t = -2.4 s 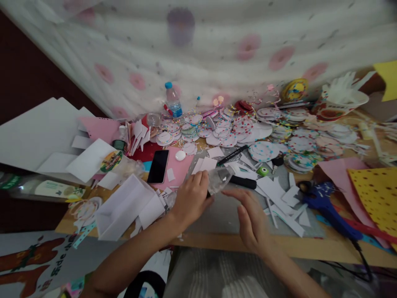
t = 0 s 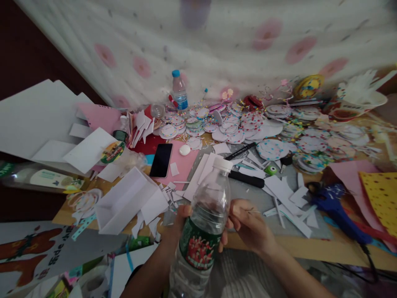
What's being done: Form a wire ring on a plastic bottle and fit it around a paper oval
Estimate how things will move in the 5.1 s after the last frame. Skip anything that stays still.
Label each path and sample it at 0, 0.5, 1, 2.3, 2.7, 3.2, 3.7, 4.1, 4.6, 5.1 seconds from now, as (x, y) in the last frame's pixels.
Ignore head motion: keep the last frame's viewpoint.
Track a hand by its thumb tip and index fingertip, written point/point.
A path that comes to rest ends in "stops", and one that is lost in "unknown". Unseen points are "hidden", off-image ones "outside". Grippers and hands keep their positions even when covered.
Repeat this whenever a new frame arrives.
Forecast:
right hand: (233, 209)/(238, 229) (233, 219)/(238, 236) unknown

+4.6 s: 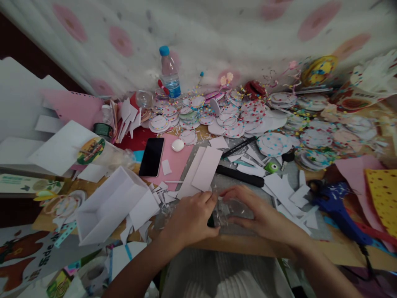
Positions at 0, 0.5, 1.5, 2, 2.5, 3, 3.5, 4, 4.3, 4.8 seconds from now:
left hand: (218, 226)/(219, 198) (218, 226)/(218, 200) (219, 228)/(218, 200) (219, 227)/(219, 199) (219, 227)/(219, 199) (219, 226)/(219, 199) (219, 226)/(219, 199) (218, 230)/(220, 199) (215, 229)/(219, 205) (223, 235)/(220, 207)
right hand: (229, 218)/(224, 203) (231, 222)/(221, 199) (231, 220)/(220, 200) (229, 220)/(222, 203) (228, 220)/(220, 201) (228, 219)/(221, 203) (228, 220)/(221, 203) (228, 226)/(222, 209) (229, 229)/(223, 211) (231, 231)/(225, 215)

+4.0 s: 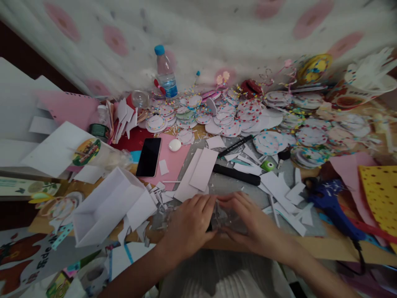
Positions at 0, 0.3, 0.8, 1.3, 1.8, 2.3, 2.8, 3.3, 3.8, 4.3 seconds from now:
left hand: (215, 228)/(217, 198) (212, 228)/(216, 204) (220, 234)/(216, 207) (222, 222)/(216, 204) (226, 229)/(217, 209) (230, 232)/(217, 211) (231, 233)/(216, 210) (232, 232)/(217, 210) (225, 223)/(214, 201) (218, 234)/(213, 198)
right hand: (225, 225)/(218, 208) (226, 228)/(220, 210) (227, 230)/(221, 214) (229, 226)/(222, 213) (233, 232)/(225, 215) (229, 215)/(213, 207) (226, 213)/(210, 206) (224, 211)/(213, 208) (226, 219)/(219, 199) (228, 221)/(219, 199)

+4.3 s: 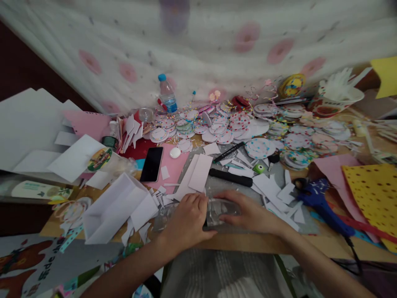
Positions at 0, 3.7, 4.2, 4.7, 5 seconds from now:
clear plastic bottle with green label: (206, 214) (65, 181) stops
thin silver wire: hidden (220, 186) (206, 215) (205, 223) (214, 215)
left hand: (215, 232)/(209, 197) (198, 194)/(210, 193) (188, 189)/(191, 207) (185, 191)/(187, 204) (182, 191)/(185, 202)
right hand: (222, 218)/(215, 199) (235, 180)/(235, 178) (220, 192)/(220, 191) (220, 193)/(218, 195) (242, 188)/(240, 191)

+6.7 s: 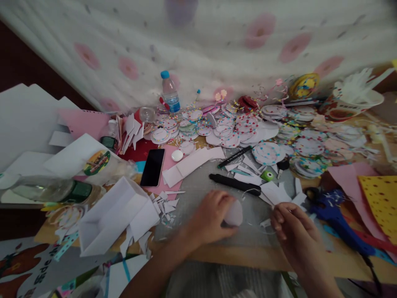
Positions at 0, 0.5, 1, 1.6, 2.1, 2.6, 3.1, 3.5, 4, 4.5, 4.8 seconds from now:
thin silver wire: (244, 217) (245, 212) (226, 230) (226, 236) (220, 250) (223, 251) (211, 250) (233, 181) (228, 204) (229, 208) (230, 208)
white paper oval: (233, 213) (177, 194) (209, 203) (209, 203) (209, 203) (209, 203) (209, 203) (209, 203) (201, 192) (212, 201) (205, 200)
left hand: (238, 232)/(237, 202) (182, 201)/(178, 180) (210, 219)/(220, 220) (198, 211)/(199, 222) (193, 199)/(194, 210) (200, 200)/(200, 209) (207, 201)/(204, 210) (203, 195)/(201, 184) (210, 201)/(202, 191) (221, 203)/(221, 190) (204, 190)/(216, 190)
right hand: (279, 208)/(279, 210) (279, 203)/(279, 205) (252, 209)/(252, 213) (256, 208)/(253, 207) (249, 208)/(235, 220) (221, 213)/(226, 230) (221, 215)/(224, 227) (231, 191)/(231, 206) (229, 196)/(229, 210) stops

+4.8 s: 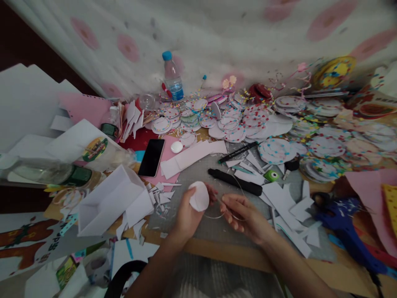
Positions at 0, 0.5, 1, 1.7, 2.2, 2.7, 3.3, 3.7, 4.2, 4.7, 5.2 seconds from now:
thin silver wire: (223, 207) (222, 190) (213, 235) (222, 225) (224, 223) (208, 233) (201, 189) (185, 185) (179, 190) (179, 227) (183, 233)
white paper oval: (198, 196) (203, 192) (203, 196) (203, 195) (202, 194) (202, 196) (199, 203) (198, 208) (199, 209) (204, 209) (205, 206)
left hand: (198, 186)/(211, 186) (192, 186)/(210, 185) (193, 184)/(213, 188) (193, 185)/(211, 184) (194, 184)/(210, 186) (194, 187)/(209, 186) (202, 187)/(213, 203) (206, 194)/(210, 211) (208, 195)/(212, 210) (205, 190)/(214, 199) (203, 190)/(214, 193)
right hand: (222, 196)/(223, 211) (221, 203)/(217, 210) (210, 216)/(213, 202) (212, 208)/(216, 192) (211, 208)/(215, 198) (211, 209)/(212, 203) (224, 213)/(215, 205) (217, 222)/(210, 218) (214, 221)/(212, 218) (216, 217)/(216, 215) (216, 213)/(215, 213)

